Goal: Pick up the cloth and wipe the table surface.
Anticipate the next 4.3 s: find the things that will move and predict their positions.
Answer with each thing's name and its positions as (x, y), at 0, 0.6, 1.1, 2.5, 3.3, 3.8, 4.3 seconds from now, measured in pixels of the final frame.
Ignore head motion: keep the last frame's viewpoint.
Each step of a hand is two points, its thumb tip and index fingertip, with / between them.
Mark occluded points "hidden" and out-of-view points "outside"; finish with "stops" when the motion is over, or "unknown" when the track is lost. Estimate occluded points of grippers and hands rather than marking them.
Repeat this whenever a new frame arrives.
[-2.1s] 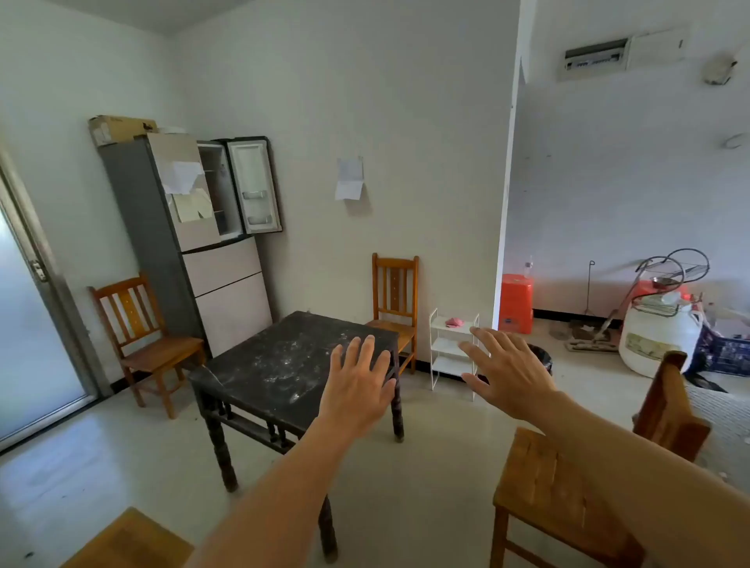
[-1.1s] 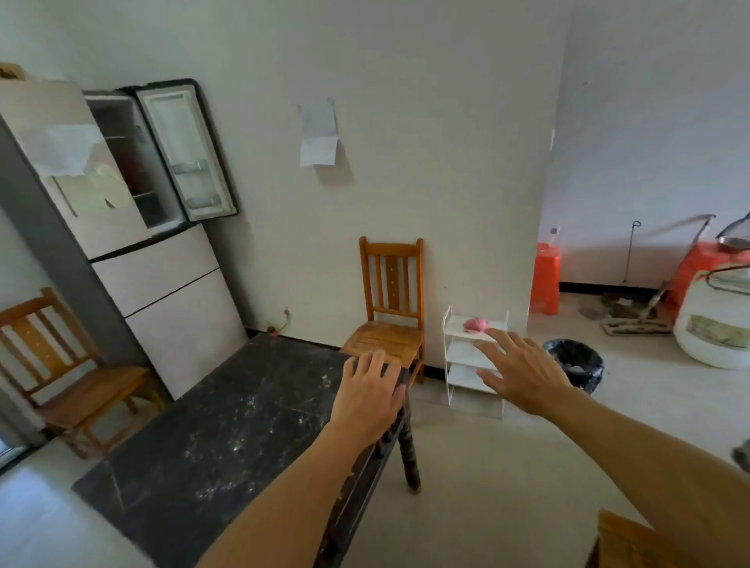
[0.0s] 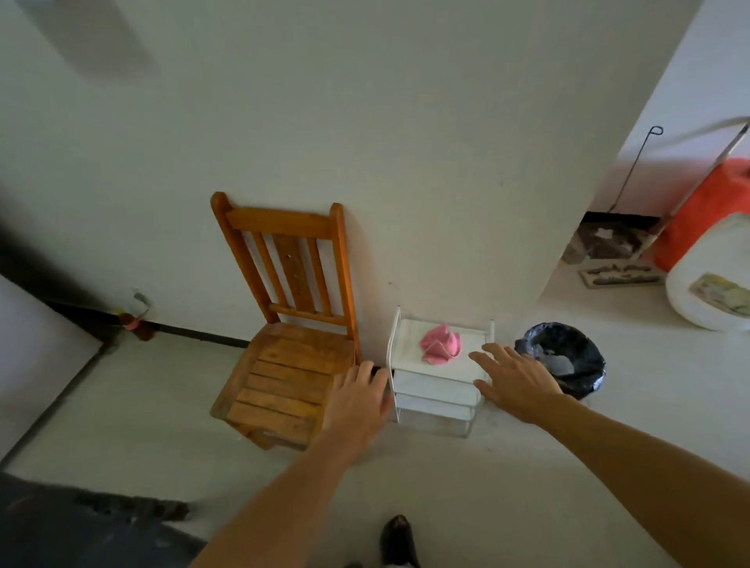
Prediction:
pink cloth: (439, 344) (439, 344) (433, 349) outside outside outside outside
left hand: (391, 391)/(385, 376) (401, 333)/(396, 326) (400, 340)/(392, 337) outside outside outside outside
right hand: (473, 377)/(469, 346) (443, 345)/(435, 328) (429, 360)/(429, 346) outside outside outside outside

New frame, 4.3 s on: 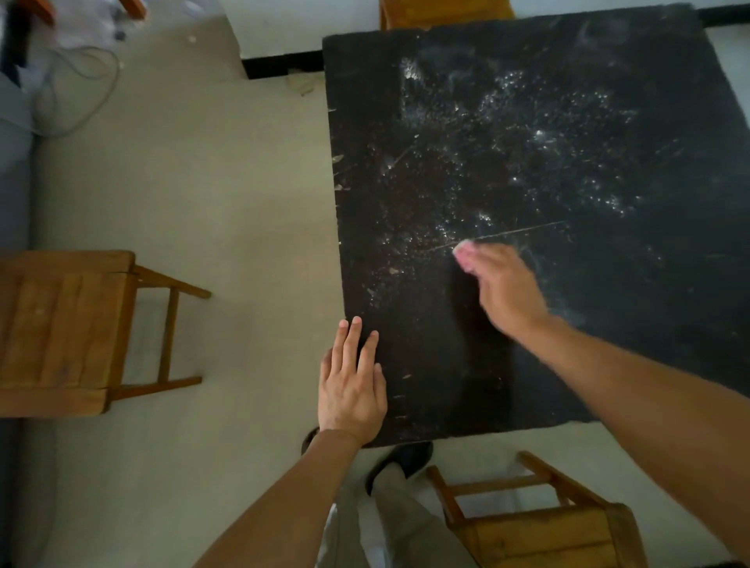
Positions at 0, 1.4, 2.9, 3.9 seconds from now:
pink cloth: (468, 255) (382, 409) (418, 117) (383, 84)
left hand: (376, 362)/(370, 335) (295, 433)/(296, 410) (367, 268)/(339, 249) (362, 265)/(330, 246)
right hand: (481, 265)/(460, 246) (388, 443)/(352, 420) (434, 138)/(411, 126) (400, 100)/(376, 84)

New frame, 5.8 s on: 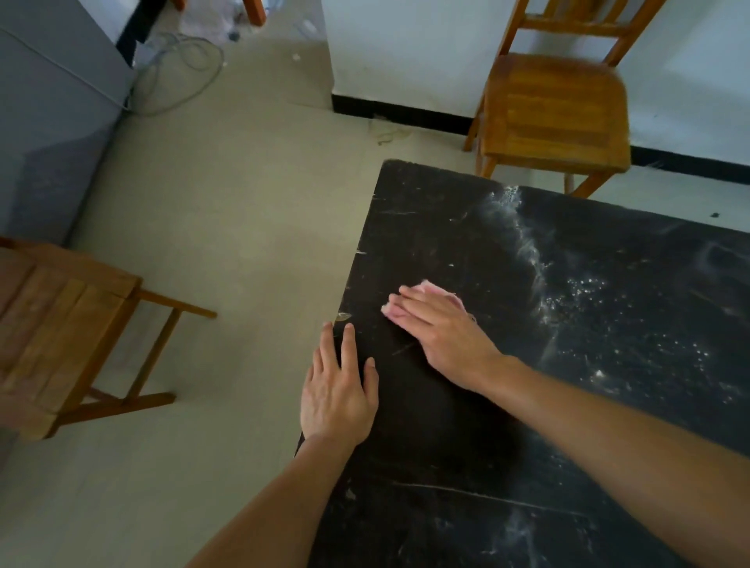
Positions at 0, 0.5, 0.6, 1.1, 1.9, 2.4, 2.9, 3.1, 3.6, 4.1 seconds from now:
pink cloth: (427, 300) (402, 224) (445, 165) (452, 144) outside (611, 559) (607, 478) (486, 553) (538, 486) (537, 381)
left hand: (372, 357)/(347, 321) (372, 353)/(347, 318) (372, 353)/(346, 319) (369, 355)/(345, 326) (347, 501)/(346, 466) outside/(351, 541) outside/(348, 542) outside/(351, 541) (445, 382)/(430, 346) (441, 363)/(418, 331)
right hand: (417, 323)/(390, 306) (405, 237)/(381, 220) (451, 191)/(439, 170) (456, 163)/(450, 159) outside outside/(600, 543) (616, 517)/(597, 478) outside/(453, 552) (550, 519)/(508, 487) (546, 402)/(516, 376)

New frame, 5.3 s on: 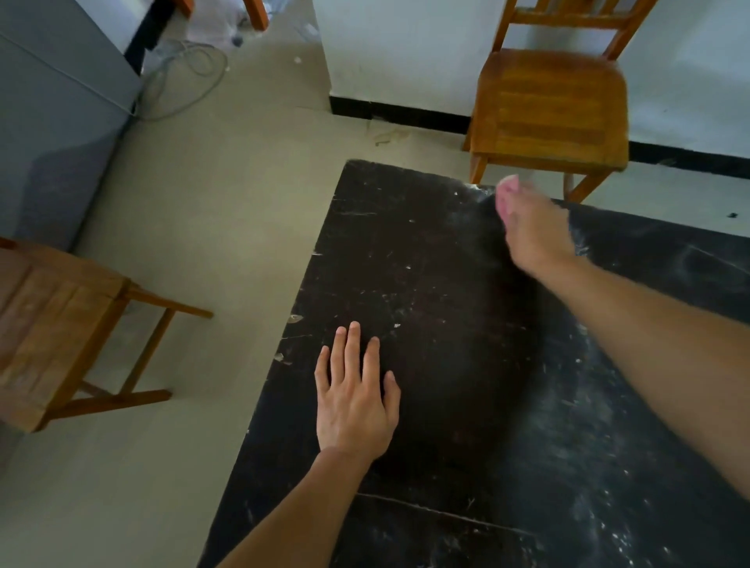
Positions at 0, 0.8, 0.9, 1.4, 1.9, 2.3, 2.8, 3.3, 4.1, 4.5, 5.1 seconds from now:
pink cloth: (507, 198) (438, 180) (503, 161) (479, 401) outside outside outside (592, 547) (633, 285) (621, 254) (541, 260)
left hand: (388, 370)/(369, 344) (387, 368)/(369, 342) (387, 368)/(369, 343) (386, 373)/(370, 339) (412, 566)/(417, 518) (414, 565)/(416, 516) outside/(415, 515) (456, 534)/(438, 487) (463, 393)/(437, 355) (464, 391)/(438, 355) (463, 394)/(433, 359)
right hand: (505, 210)/(496, 210) (440, 192)/(432, 187) (500, 162)/(498, 171) (480, 417)/(474, 378) outside outside outside outside/(559, 550) (646, 298)/(622, 292) (618, 269)/(602, 266) (552, 277)/(527, 249)

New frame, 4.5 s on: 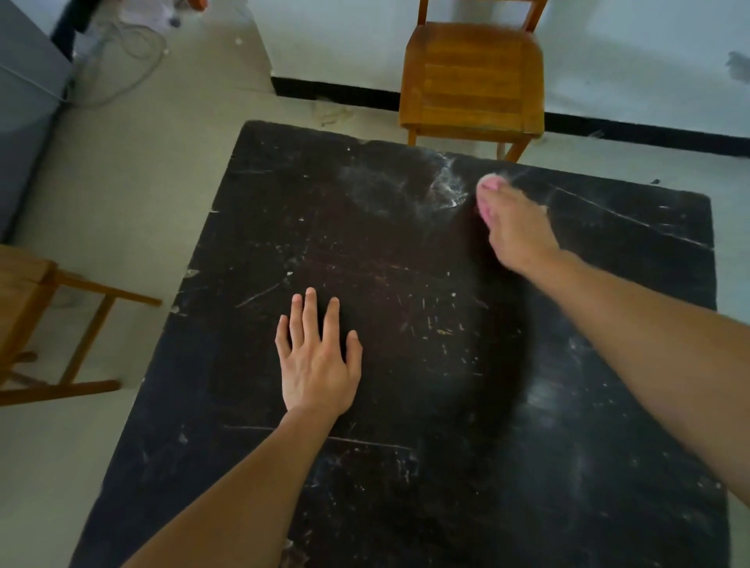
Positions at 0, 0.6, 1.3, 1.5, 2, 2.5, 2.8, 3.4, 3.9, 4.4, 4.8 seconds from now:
pink cloth: (490, 197) (417, 205) (466, 126) (369, 189) (414, 145) (504, 365) outside outside outside (703, 461) (676, 390)
left hand: (350, 330)/(330, 300) (349, 332)/(328, 306) (349, 335)/(329, 307) (351, 336)/(331, 310) (350, 338)/(333, 312) (355, 341)/(345, 306) (363, 345)/(353, 303) (365, 343)/(358, 302) (365, 343)/(357, 303) (365, 344)/(357, 303) (369, 348)/(358, 305)
right hand: (490, 211)/(475, 209) (427, 221)/(404, 196) (457, 117)/(459, 133) (374, 207)/(354, 187) (412, 158)/(406, 155) (504, 376)/(512, 345) outside outside outside (664, 466)/(677, 431) (648, 416)/(646, 372)

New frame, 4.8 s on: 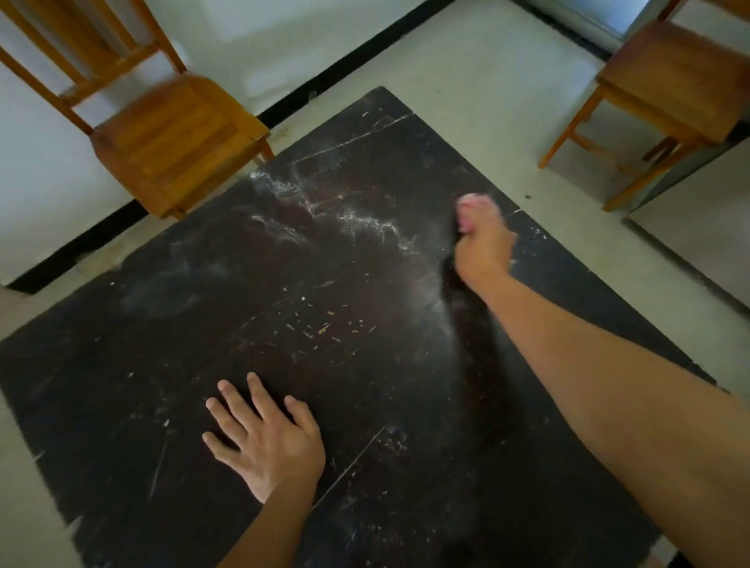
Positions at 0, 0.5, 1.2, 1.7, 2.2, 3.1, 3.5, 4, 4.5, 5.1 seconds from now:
pink cloth: (473, 212) (358, 254) (379, 342) (317, 288) (277, 297) (353, 295) (390, 178) (424, 115) (295, 131) (320, 98)
left hand: (287, 402)/(249, 382) (288, 401)/(252, 383) (290, 401)/(254, 379) (286, 400)/(254, 386) (283, 396)/(252, 384) (281, 396)/(251, 387) (292, 291)/(263, 287) (304, 293)/(271, 288) stops
right hand: (478, 241)/(453, 218) (378, 269)/(351, 253) (405, 365)/(366, 344) (345, 294)/(302, 298) (296, 304)/(258, 320) (386, 305)/(344, 302) (423, 192)/(382, 183) (434, 133)/(420, 126) (308, 140)/(293, 136) (347, 103)/(320, 105)

